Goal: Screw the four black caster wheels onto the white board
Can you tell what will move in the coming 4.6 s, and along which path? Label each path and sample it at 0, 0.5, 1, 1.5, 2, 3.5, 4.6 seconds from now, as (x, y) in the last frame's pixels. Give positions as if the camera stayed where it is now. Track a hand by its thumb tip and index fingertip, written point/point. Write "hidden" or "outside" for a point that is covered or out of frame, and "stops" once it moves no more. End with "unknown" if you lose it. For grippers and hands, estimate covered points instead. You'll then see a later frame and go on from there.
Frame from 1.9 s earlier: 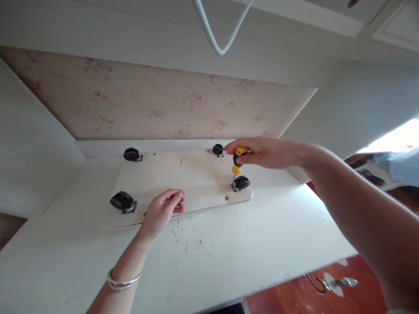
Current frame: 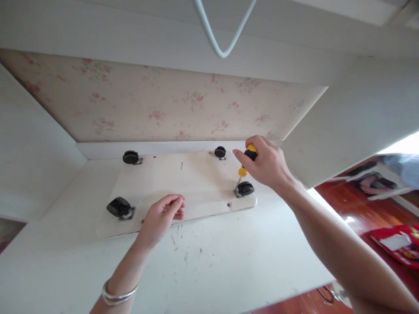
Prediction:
yellow and black screwdriver: (245, 167) (245, 169) (247, 168) (248, 167) (246, 168) (243, 171) (243, 175)
right hand: (237, 151)/(244, 148) (252, 168)/(242, 157) (243, 159)/(248, 152) (246, 149)/(244, 147) (242, 162)/(246, 151) (241, 165)/(240, 155) (232, 167)/(257, 162)

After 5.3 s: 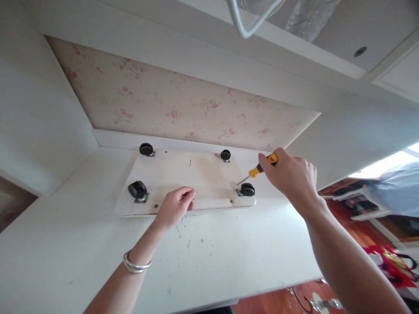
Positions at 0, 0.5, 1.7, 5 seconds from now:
yellow and black screwdriver: (257, 170) (284, 189) (308, 196) hidden
left hand: (197, 192)/(197, 198) (199, 191)/(199, 197) (184, 187)/(180, 192) (198, 200)/(198, 193)
right hand: (261, 155)/(272, 161) (298, 176)/(299, 184) (327, 188)/(327, 197) unknown

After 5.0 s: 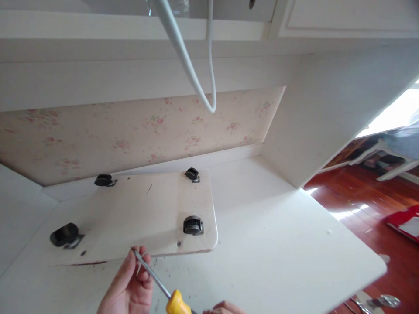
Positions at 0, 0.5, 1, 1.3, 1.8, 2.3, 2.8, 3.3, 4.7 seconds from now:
yellow and black screwdriver: hidden hidden (242, 252) (264, 213) (225, 194) (221, 191) (206, 188) (204, 186) (198, 190)
small metal screw: (134, 249) (139, 242) (174, 245) (210, 228) (199, 219) (202, 218) (204, 217) (201, 220) (203, 230)
left hand: (136, 259)/(132, 252) (146, 251)/(142, 247) (173, 264)/(178, 257) (192, 275)/(201, 267) (187, 267)/(197, 257) (189, 264)/(198, 255) (191, 265)/(198, 256) stops

